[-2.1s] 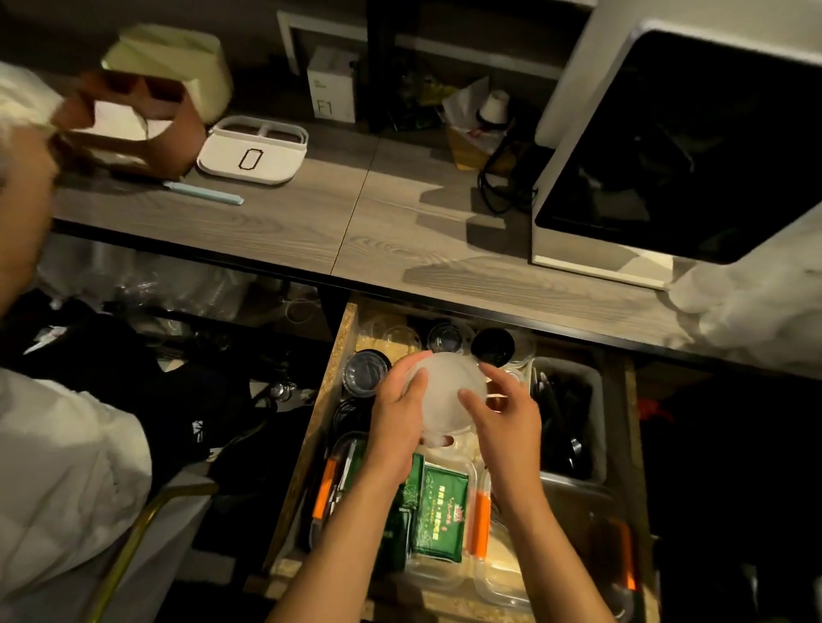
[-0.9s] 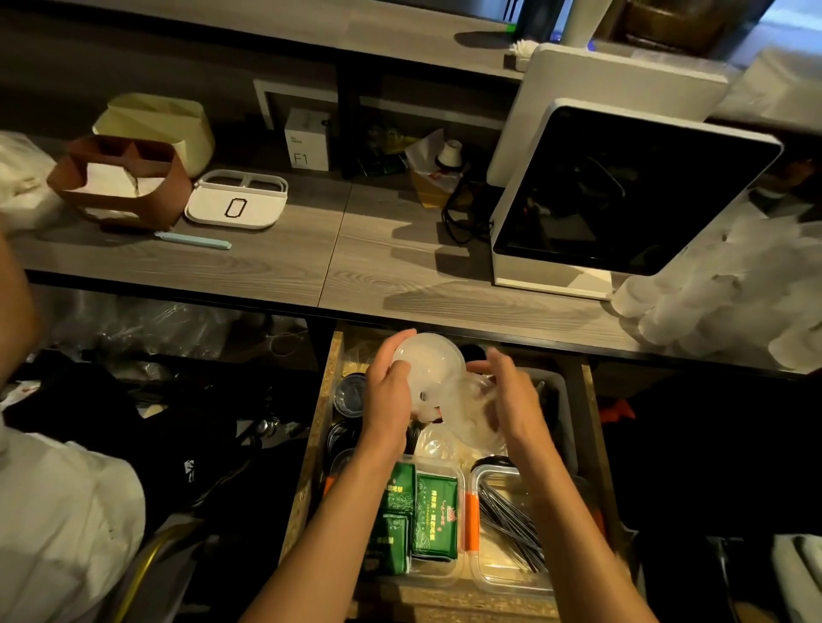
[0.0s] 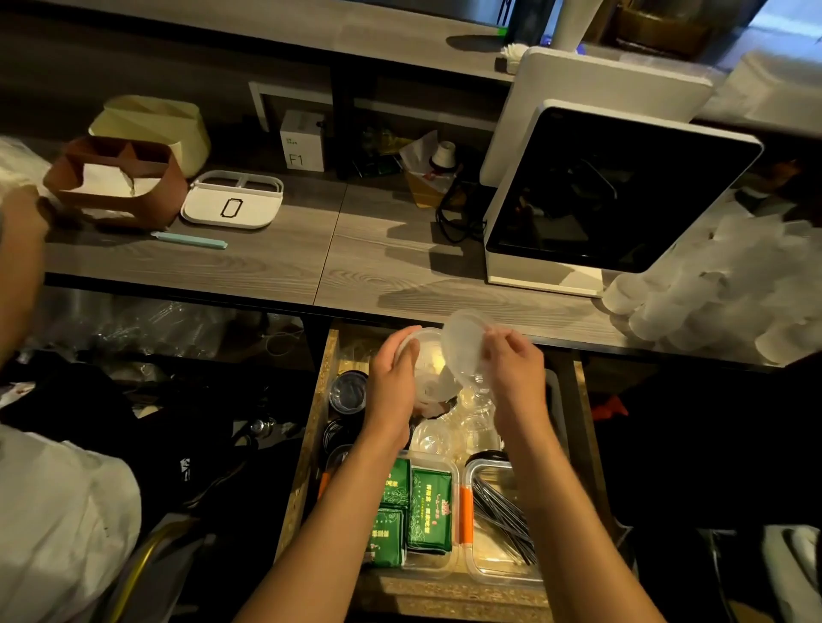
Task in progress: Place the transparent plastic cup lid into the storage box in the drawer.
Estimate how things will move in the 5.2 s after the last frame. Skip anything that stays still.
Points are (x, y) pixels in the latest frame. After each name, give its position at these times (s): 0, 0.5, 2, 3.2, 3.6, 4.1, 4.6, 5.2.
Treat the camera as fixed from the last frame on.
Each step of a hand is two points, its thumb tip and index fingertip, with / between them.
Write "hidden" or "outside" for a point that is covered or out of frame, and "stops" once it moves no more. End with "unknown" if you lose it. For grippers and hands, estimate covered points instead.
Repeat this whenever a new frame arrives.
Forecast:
stack of white plastic lids: (428, 367) (436, 369) (429, 487) (427, 496) stops
translucent plastic lid: (469, 348) (438, 364) hidden hidden hidden hidden hidden hidden
stack of clear plastic cups: hidden hidden (431, 439) (431, 439) (431, 439) (431, 439) (443, 429) (507, 403)
small clear plastic cup: hidden hidden hidden hidden (442, 410) (407, 412) (395, 406) (443, 412)
left hand: (412, 336)/(423, 323) (421, 341)/(420, 327) (418, 479)/(411, 471) (424, 395)/(427, 398) (444, 381)/(448, 375) (385, 380)/(405, 393) (373, 374)/(392, 381) (431, 380)/(440, 384)
right hand: (489, 336)/(478, 346) (465, 352)/(467, 344) (445, 489)/(447, 492) (461, 419)/(472, 404) (446, 403)/(439, 394) (444, 396)/(439, 398) (461, 424)/(454, 409) (514, 396)/(517, 380)

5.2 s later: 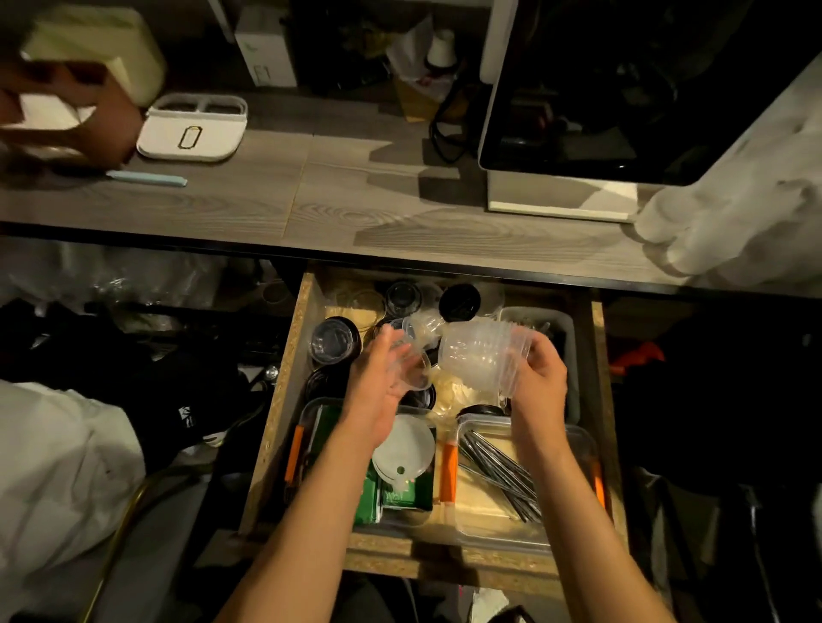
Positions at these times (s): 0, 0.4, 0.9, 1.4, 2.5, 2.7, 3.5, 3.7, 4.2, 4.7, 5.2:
stack of clear plastic cups: (484, 356) (539, 404) (648, 452) (681, 464) (613, 461) (579, 452) (415, 396) (396, 373) (401, 350) (421, 349) (436, 355)
small clear plastic cup: hidden hidden hidden hidden hidden hidden hidden hidden (478, 370) (462, 323) (449, 353)
left hand: (391, 329)/(410, 334) (513, 364)/(518, 352) (679, 507)/(610, 376) (681, 467)/(630, 365) (626, 492)/(604, 376) (603, 486)/(561, 363) (406, 374)/(404, 366) (386, 357)/(381, 349) (396, 333)/(394, 328) (411, 323)/(413, 321) (433, 321)/(439, 338)
right hand: (498, 346)/(503, 328) (533, 378)/(537, 356) (611, 402)/(618, 373) (672, 381)/(635, 375) (651, 365)/(579, 360) (626, 383)/(575, 360) (448, 360)/(410, 371) (442, 347)/(413, 352) (468, 363)/(488, 356) (468, 339)/(466, 317) (440, 371)/(434, 370)

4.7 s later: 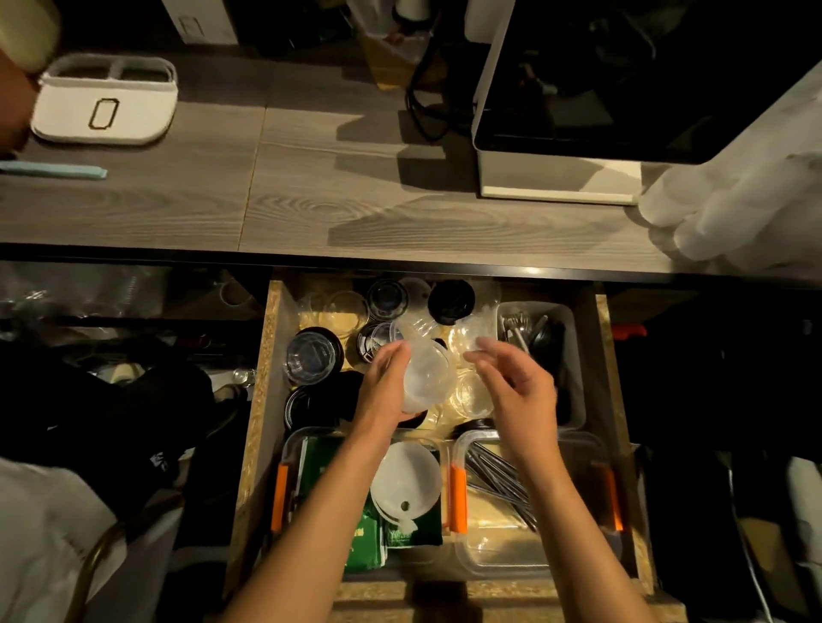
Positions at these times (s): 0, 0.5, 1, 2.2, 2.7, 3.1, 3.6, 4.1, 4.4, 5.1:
stack of clear plastic cups: (423, 375) (440, 383) (457, 375) (400, 373) (441, 392) (444, 410) (395, 396) (340, 359) (343, 347) (407, 358)
small clear plastic cup: (470, 344) (455, 378) (460, 372) hidden hidden hidden hidden hidden hidden hidden
small clear plastic cup: (470, 394) hidden hidden (472, 391) (466, 378) (447, 402) hidden hidden hidden hidden
small clear plastic cup: (417, 328) (417, 328) (417, 328) (417, 328) (417, 328) (417, 328) (417, 328) (415, 335) (439, 316) (424, 344)
left hand: (407, 342)/(408, 339) (438, 346)/(439, 354) (444, 355)/(445, 343) (381, 347)/(381, 353) (412, 351)/(439, 364) (437, 379)/(429, 373) (390, 371)/(385, 368) (314, 331)/(318, 341) (323, 321)/(326, 327) (395, 317)/(404, 324)
right hand: (478, 362)/(476, 337) (449, 403)/(438, 395) (492, 340)/(483, 322) (479, 380)/(471, 386) (458, 406)/(449, 393) (474, 426)/(456, 405) (415, 356)/(388, 376) (404, 328)/(430, 312) (426, 318)/(450, 299) (435, 349)/(438, 308)

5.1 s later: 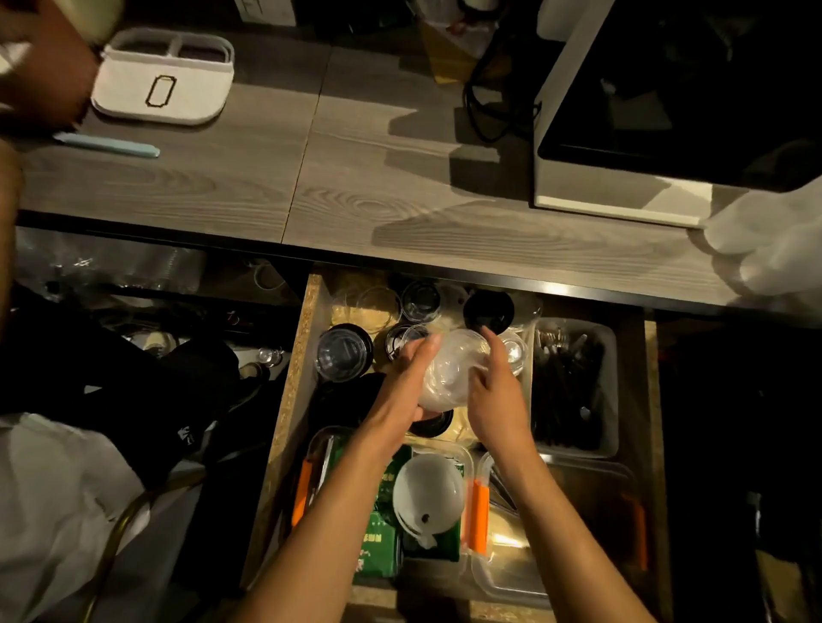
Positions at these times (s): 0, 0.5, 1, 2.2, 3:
stack of clear plastic cups: (446, 372) (430, 374) (360, 357) (442, 368) (581, 439)
small clear plastic cup: (462, 358) (432, 370) hidden hidden hidden
small clear plastic cup: hidden hidden (453, 338) (484, 340) (645, 406)
left hand: (440, 331)/(445, 336) (413, 350)/(423, 345) (343, 339)/(343, 331) (433, 329)/(425, 324) (576, 396)/(543, 372)
right hand: (475, 366)/(482, 322) (456, 330)/(421, 342) (440, 335)/(462, 325) (482, 364)/(495, 313) (676, 375)/(660, 384)

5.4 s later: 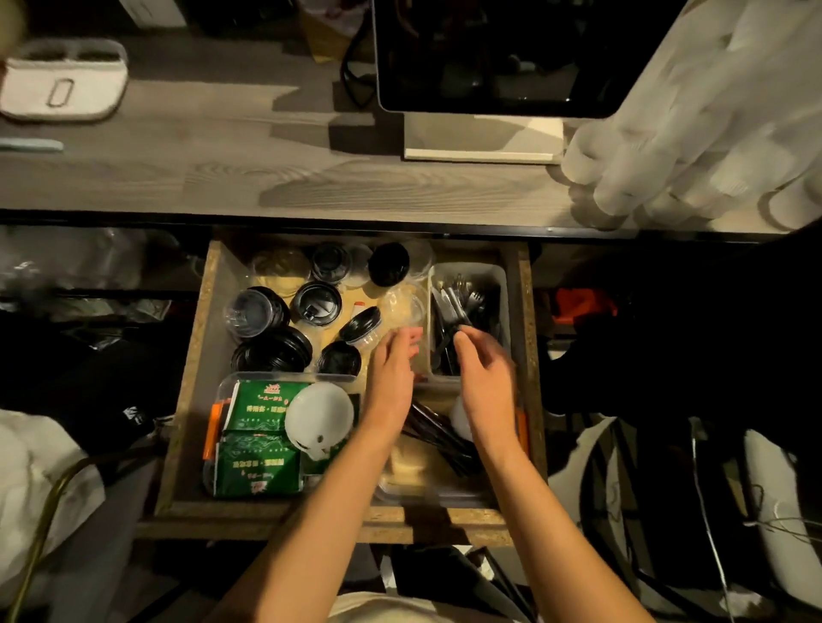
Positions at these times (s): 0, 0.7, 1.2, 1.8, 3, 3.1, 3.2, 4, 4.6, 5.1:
clear plastic portion cup: (405, 307) (401, 299) (358, 295) (318, 312) (321, 311) (327, 314) (328, 322) (284, 323) (291, 318) (335, 314)
small clear plastic cup: (367, 337) (367, 337) (367, 337) (367, 337) hidden hidden hidden (352, 327) (342, 288) (390, 292)
left hand: (409, 327)/(431, 327) (309, 298)/(331, 303) (337, 281)/(350, 284) (303, 285)/(320, 291) (316, 295)/(329, 293) (316, 300)/(331, 296) (316, 299)/(332, 301) (274, 299)/(287, 299) (273, 294)/(289, 300) (322, 297)/(329, 293)
right hand: (460, 340)/(453, 337) (398, 307)/(416, 282) (357, 304)/(370, 294) (374, 304)/(383, 279) (347, 295)/(339, 286) (347, 287)/(356, 278) (339, 287)/(337, 291) (340, 305)/(357, 313) (354, 291)/(344, 278) (404, 290)/(395, 270)

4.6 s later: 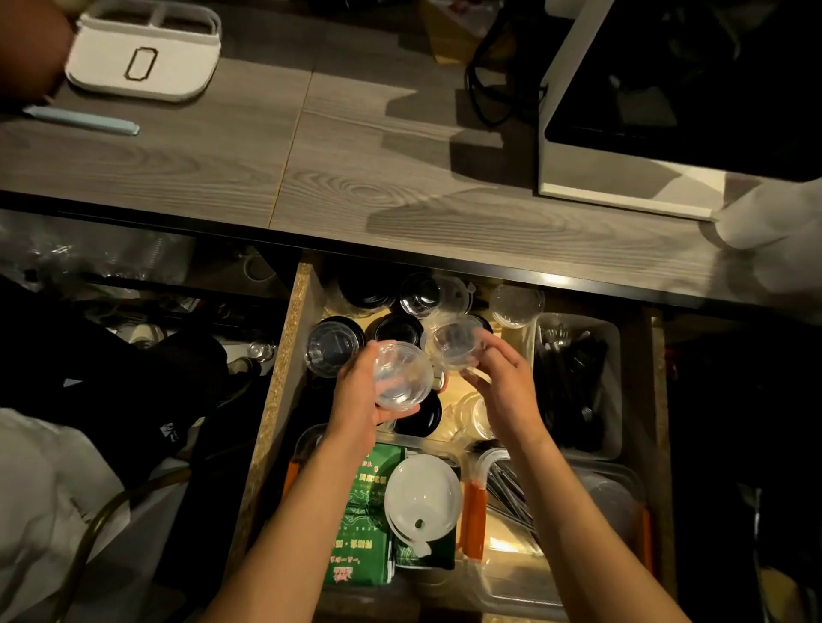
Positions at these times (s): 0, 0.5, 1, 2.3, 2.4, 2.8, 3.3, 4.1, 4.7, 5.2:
clear plastic portion cup: (399, 375) (460, 382) (475, 391) (490, 385) (485, 389) (442, 376) (431, 372) (550, 422) (612, 472) (588, 503)
small clear plastic cup: (457, 343) (532, 366) (548, 389) (493, 384) (487, 387) hidden hidden hidden hidden hidden
small clear plastic cup: hidden hidden hidden hidden hidden (501, 370) (507, 358) (563, 411) (630, 480) (602, 516)
left hand: (379, 343)/(391, 348) (442, 357)/(450, 353) (447, 369)/(463, 356) (490, 371)/(491, 355) (481, 368)/(484, 352) (434, 356)/(438, 346) (412, 339)/(422, 342) (551, 371)/(534, 372) (563, 418)/(566, 409) (572, 429)/(581, 449)
right hand: (475, 351)/(462, 332) (554, 368)/(539, 339) (568, 379)/(549, 362) (518, 366)/(510, 346) (506, 368)/(497, 346) (505, 356)/(520, 340) (528, 349)/(529, 337) (585, 393)/(591, 368) (701, 429)/(605, 434) (652, 431)/(563, 447)

